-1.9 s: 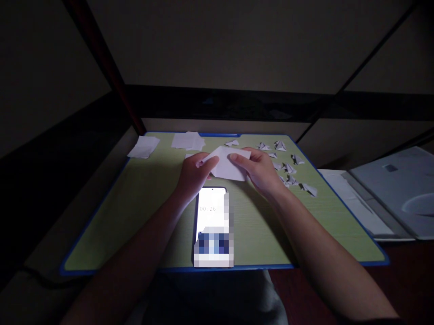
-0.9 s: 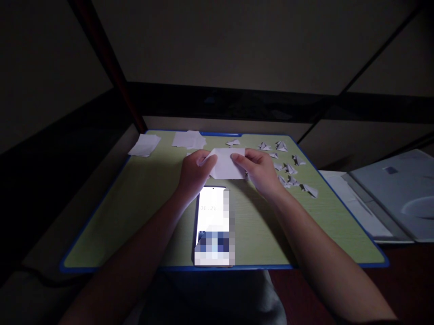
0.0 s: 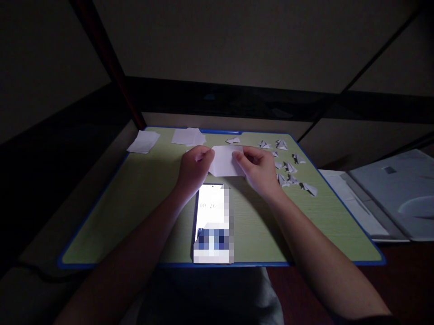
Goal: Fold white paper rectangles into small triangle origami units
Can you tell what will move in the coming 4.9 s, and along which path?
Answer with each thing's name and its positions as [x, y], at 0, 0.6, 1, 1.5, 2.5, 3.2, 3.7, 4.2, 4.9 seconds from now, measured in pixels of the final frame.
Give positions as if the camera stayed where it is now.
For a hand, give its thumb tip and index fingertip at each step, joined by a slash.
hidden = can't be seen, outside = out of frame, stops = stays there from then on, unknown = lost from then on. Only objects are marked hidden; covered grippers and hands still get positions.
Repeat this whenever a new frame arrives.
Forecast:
right hand: [233, 152]/[229, 156] [231, 157]/[222, 150] [230, 159]/[220, 152] [233, 150]/[232, 157] [244, 141]/[242, 155] [237, 148]/[238, 152] [237, 148]/[239, 152] [235, 151]/[238, 154] [232, 156]/[224, 152]

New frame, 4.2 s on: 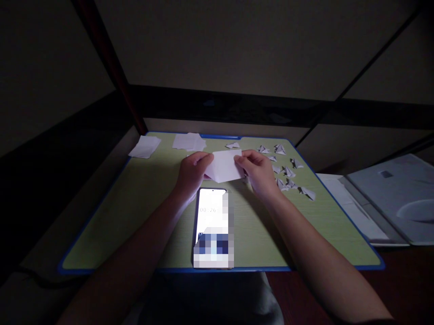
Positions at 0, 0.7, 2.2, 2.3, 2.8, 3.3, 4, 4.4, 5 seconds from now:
partly folded white paper: [224, 166] [221, 167] [216, 171] [216, 171] [215, 171] [216, 170] [213, 169] [212, 171] [218, 175]
left hand: [216, 155]/[214, 160] [212, 156]/[212, 162] [209, 157]/[211, 160] [208, 156]/[210, 160] [207, 154]/[210, 161] [206, 158]/[209, 159] [205, 159]/[209, 160] [209, 159]/[212, 161] [214, 162]/[217, 166]
right hand: [234, 156]/[237, 159] [232, 161]/[224, 157] [227, 170]/[215, 164] [226, 171]/[214, 165] [226, 170]/[215, 164] [229, 168]/[216, 161] [220, 177]/[209, 172] [217, 176]/[215, 176] [217, 176]/[218, 171]

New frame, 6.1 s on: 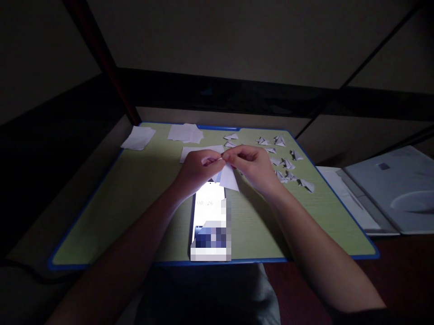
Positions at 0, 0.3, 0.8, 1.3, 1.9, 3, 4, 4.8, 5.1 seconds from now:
partly folded white paper: [225, 172] [225, 172] [224, 168] [225, 171] [225, 172] [225, 161] [227, 153] stops
right hand: [223, 157]/[223, 159] [226, 155]/[227, 157] [235, 148]/[231, 153] [233, 151]/[232, 156] [227, 154]/[231, 158] [229, 148]/[233, 155] [229, 151]/[231, 160] [231, 148]/[233, 158] [238, 144]/[239, 152]

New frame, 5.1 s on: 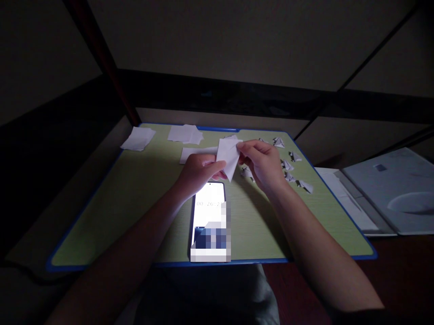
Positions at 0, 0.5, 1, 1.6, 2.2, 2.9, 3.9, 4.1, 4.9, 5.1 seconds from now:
partly folded white paper: [228, 156] [227, 157] [225, 155] [227, 155] [224, 153] [223, 153] [214, 143] [213, 142] stops
left hand: [226, 165]/[227, 169] [226, 164]/[227, 169] [224, 162]/[224, 169] [225, 163]/[224, 173] [222, 160]/[222, 169] [219, 158]/[217, 167] [213, 152]/[211, 163] [212, 150]/[211, 161] stops
right hand: [238, 146]/[239, 153] [238, 144]/[238, 151] [234, 147]/[237, 153] [237, 145]/[241, 152] [230, 149]/[235, 158] [226, 150]/[231, 162] [217, 159]/[224, 168] [217, 159]/[222, 168] [218, 165]/[223, 173] [219, 169]/[223, 174]

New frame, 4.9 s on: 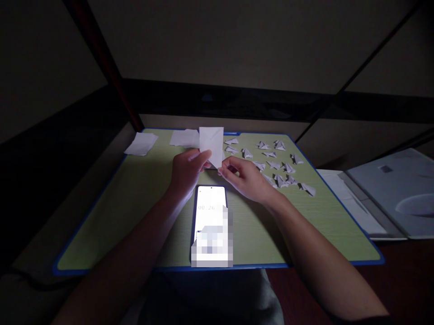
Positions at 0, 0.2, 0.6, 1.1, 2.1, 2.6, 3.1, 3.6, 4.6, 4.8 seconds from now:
partly folded white paper: [212, 146] [211, 147] [209, 143] [212, 145] [217, 149] [217, 150] [220, 151] [222, 153] [225, 158] [225, 161]
left hand: [211, 152]/[209, 164] [211, 153]/[209, 163] [209, 152]/[208, 162] [213, 154]/[211, 164] [225, 162]/[222, 170] [226, 166]/[225, 174] [230, 169]/[228, 175] stops
right hand: [219, 168]/[224, 176] [220, 173]/[224, 177] [221, 165]/[221, 171] [221, 168]/[227, 175] [228, 163]/[234, 173] [227, 160]/[234, 172] [230, 159]/[238, 170] [231, 158]/[238, 169] [232, 161]/[240, 171] [231, 161]/[243, 172]

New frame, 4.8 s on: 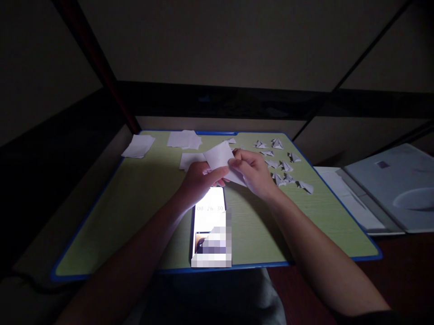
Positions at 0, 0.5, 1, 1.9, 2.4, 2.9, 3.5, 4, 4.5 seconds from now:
partly folded white paper: [222, 161] [226, 164] [227, 165] [229, 171] [231, 175] [232, 177] [232, 179] [231, 177] [226, 176]
right hand: [229, 160]/[240, 171] [231, 160]/[241, 172] [232, 157]/[241, 170] [230, 158]/[239, 171] [231, 159]/[238, 170] [234, 160]/[236, 167] [233, 153]/[236, 161] [233, 154]/[236, 162] [230, 154]/[232, 162]

